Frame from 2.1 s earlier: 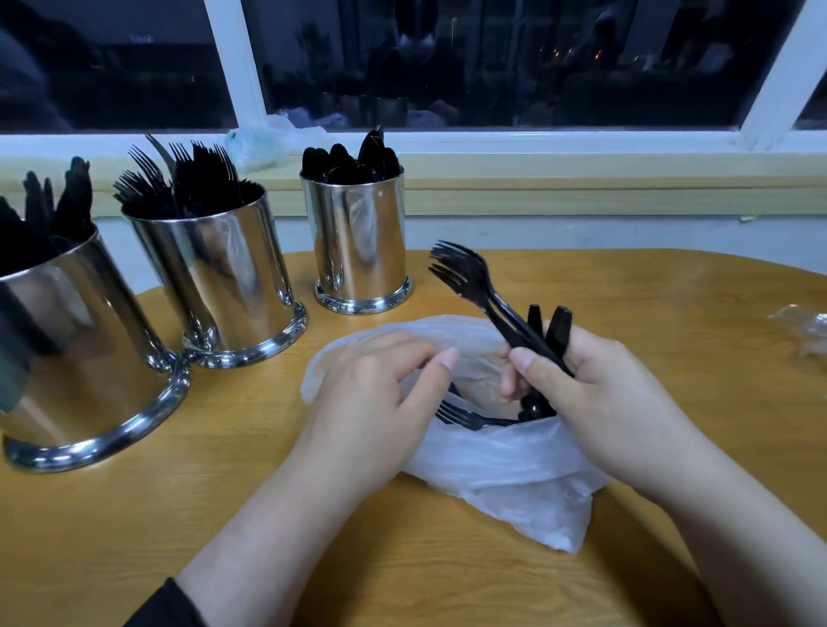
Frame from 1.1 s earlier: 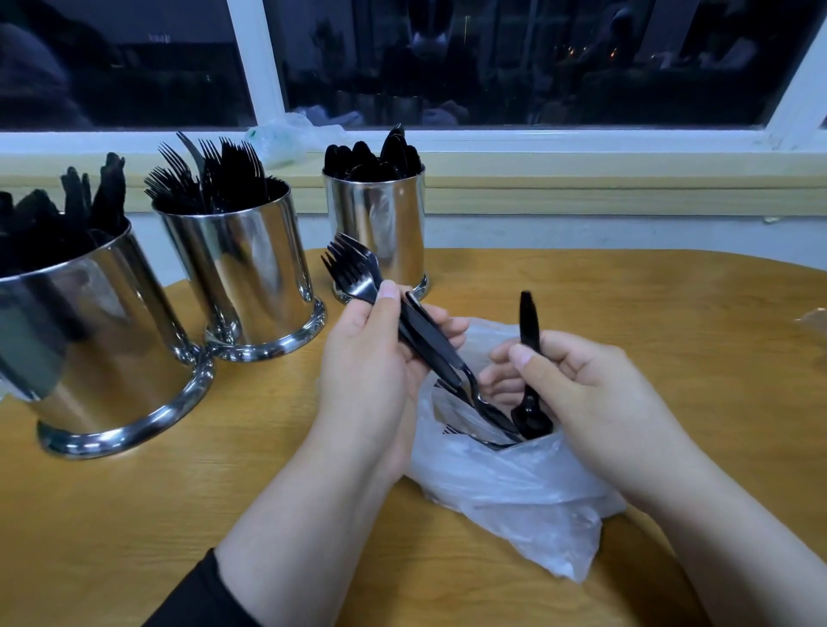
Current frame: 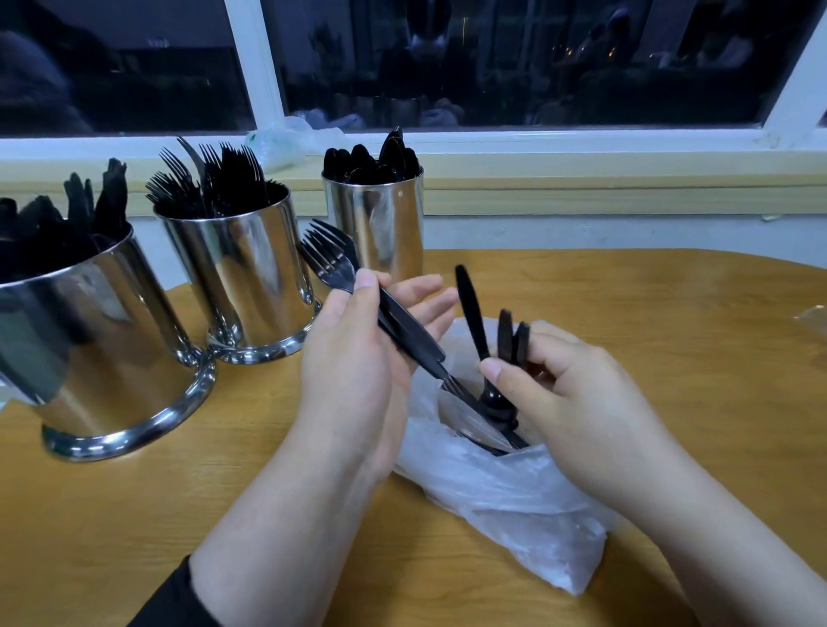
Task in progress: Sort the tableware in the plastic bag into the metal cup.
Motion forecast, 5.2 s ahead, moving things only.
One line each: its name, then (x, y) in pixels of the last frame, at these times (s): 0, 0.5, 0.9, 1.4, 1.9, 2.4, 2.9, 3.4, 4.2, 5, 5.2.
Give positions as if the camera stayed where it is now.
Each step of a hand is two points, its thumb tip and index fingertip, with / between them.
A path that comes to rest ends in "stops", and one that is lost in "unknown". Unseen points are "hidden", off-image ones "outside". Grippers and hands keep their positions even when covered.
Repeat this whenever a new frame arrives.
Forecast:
bunch of black plastic forks: (371, 295) (401, 340) (403, 371) (395, 352) (380, 341) (362, 325) (274, 290) (251, 288) (246, 279) (248, 303) (235, 305)
bunch of black plastic spoons: (500, 362) (541, 334) (496, 365) (442, 397) (438, 385) (419, 385) (332, 338) (374, 79) (361, 143) hidden hidden
left hand: (364, 271)/(393, 281) (405, 300)/(408, 331) (434, 315)/(435, 357) (436, 338)/(404, 359) (429, 335)/(394, 350) (410, 329)/(393, 344) (320, 284)/(312, 286) (260, 256)/(286, 279) (264, 251)/(288, 278) (298, 302)/(299, 309) (288, 295)/(289, 306)
right hand: (486, 360)/(498, 395) (521, 332)/(499, 346) (490, 366)/(458, 333) (459, 391)/(412, 363) (462, 339)/(445, 324) (420, 338)/(399, 337) (330, 287)/(330, 296) (373, 23)/(377, 50) (339, 99)/(349, 109) (239, 222)/(290, 259) (236, 243)/(243, 259)

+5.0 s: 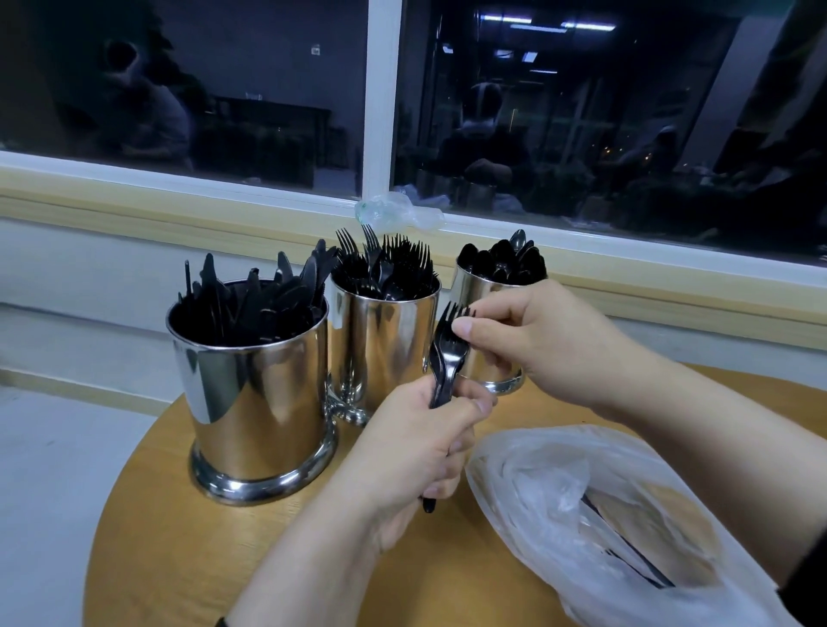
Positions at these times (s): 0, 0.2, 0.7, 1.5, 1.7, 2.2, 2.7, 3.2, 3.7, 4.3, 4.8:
bunch of black plastic forks: (442, 394) (430, 394) (426, 180) hidden hidden hidden hidden hidden hidden hidden hidden
black plastic fork: (623, 538) (623, 538) (623, 538) (623, 538) (623, 538) (630, 547) (646, 556) (646, 524) (569, 499) (567, 517) (602, 503)
black plastic fork: (636, 570) (636, 570) (636, 570) (636, 570) (636, 570) (636, 570) (636, 570) (636, 570) (663, 616) (721, 523) (579, 496)
white plastic bag: (614, 530) (614, 530) (614, 530) (614, 530) (614, 530) (590, 557) (580, 547) (648, 540) stops
left hand: (484, 400)/(486, 408) (477, 393)/(479, 404) (382, 340)/(410, 349) (460, 393)/(472, 411) (593, 492)/(594, 495) (608, 580)/(598, 539) (582, 504)/(578, 459) (653, 502)/(658, 503) (610, 492)/(616, 534) (621, 509)/(611, 544) (669, 467)/(681, 485)
right hand: (453, 325)/(487, 362) (443, 341)/(448, 356) (462, 123)/(464, 141) (562, 378)/(576, 408) (633, 531)/(635, 543) (644, 564)/(655, 574) (677, 564)/(672, 569) (659, 539)/(657, 542) outside/(646, 600) (729, 533)/(710, 551) (629, 505)/(596, 486)

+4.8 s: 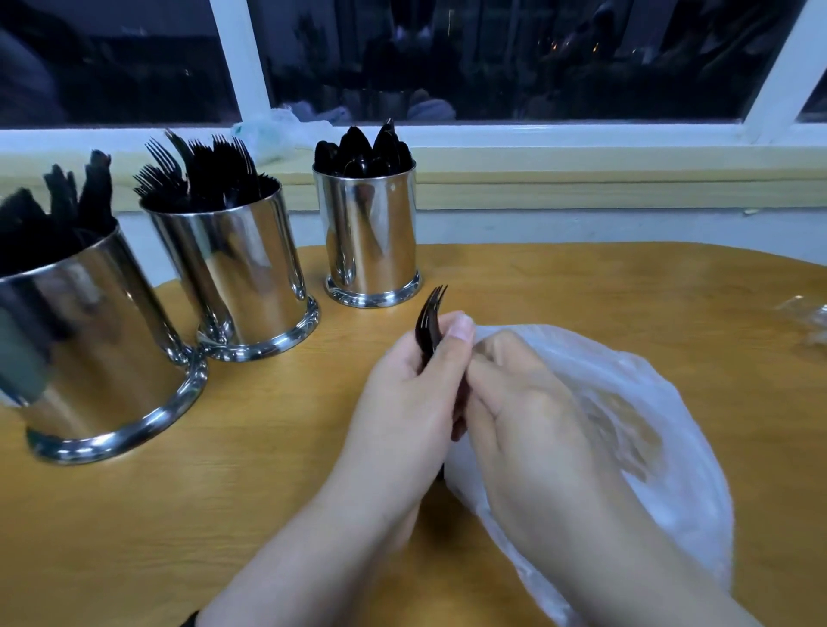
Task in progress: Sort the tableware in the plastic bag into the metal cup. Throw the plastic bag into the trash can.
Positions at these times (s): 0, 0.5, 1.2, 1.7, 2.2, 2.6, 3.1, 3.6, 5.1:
black plastic fork: (430, 375) (388, 369) (231, 280) (112, 24) hidden hidden hidden hidden hidden
black plastic fork: (435, 378) (396, 371) (272, 283) (152, 36) hidden hidden hidden hidden hidden
white plastic bag: (601, 452) (601, 452) (601, 452) (601, 452) (601, 452) (601, 452) (573, 457) (681, 459) outside
flat clear plastic wrapper: outside outside outside outside outside outside outside outside (761, 470)
left hand: (481, 323)/(500, 339) (407, 289)/(454, 325) (209, 269)/(253, 311) (81, 281)/(108, 284) (81, 282)/(113, 293) (331, 366)/(339, 345) (588, 529)/(553, 410) (738, 512)/(682, 429) outside
right hand: (466, 373)/(447, 364) (440, 320)/(435, 258) (234, 199)/(219, 207) outside (152, 106)/(168, 94) (488, 317)/(488, 314) (630, 531)/(626, 433) outside outside

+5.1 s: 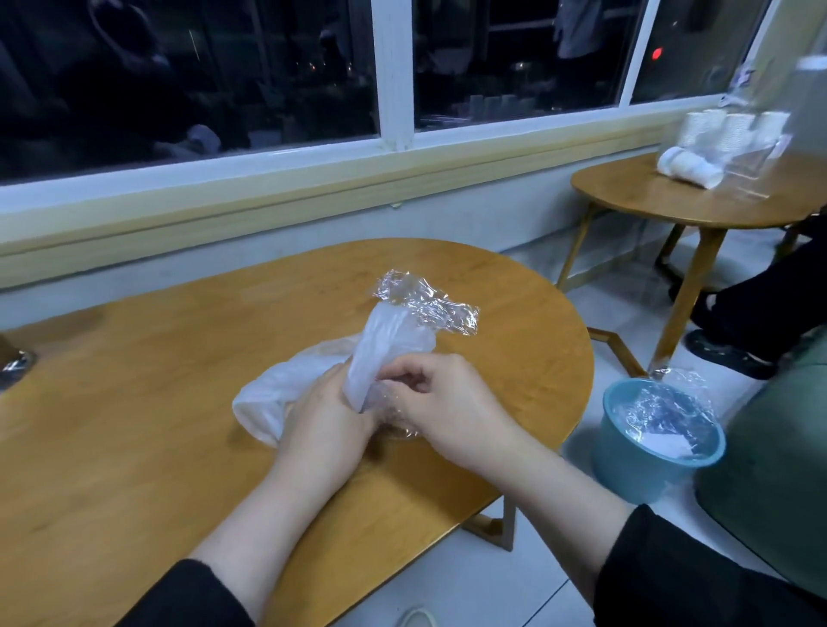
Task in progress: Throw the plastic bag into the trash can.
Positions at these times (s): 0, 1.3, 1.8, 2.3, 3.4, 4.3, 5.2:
white plastic bag: (342, 375) (439, 357) (643, 390) (610, 441) (583, 457) (625, 486) (618, 521)
flat clear plastic wrapper: (398, 407) (478, 425) (659, 451) (621, 463) (590, 481) (633, 514) hidden
crumpled clear plastic wrapper: (426, 304) (443, 321) (622, 367) (612, 420) (579, 431) (618, 453) hidden
blue trash can: (653, 442) (653, 442) (653, 442) (675, 435) (650, 502) (666, 514) (666, 514)
left hand: (380, 403)/(386, 389) (484, 397)/(479, 331) (688, 420)/(690, 413) (646, 455)/(643, 453) (616, 462)/(607, 458) (645, 500)/(629, 466) (619, 525)/(622, 477)
right hand: (386, 385)/(371, 389) (478, 368)/(487, 380) (748, 380)/(719, 383) (698, 474)/(695, 452) (650, 552)/(643, 547) (682, 473)/(675, 452) (665, 517)/(645, 510)

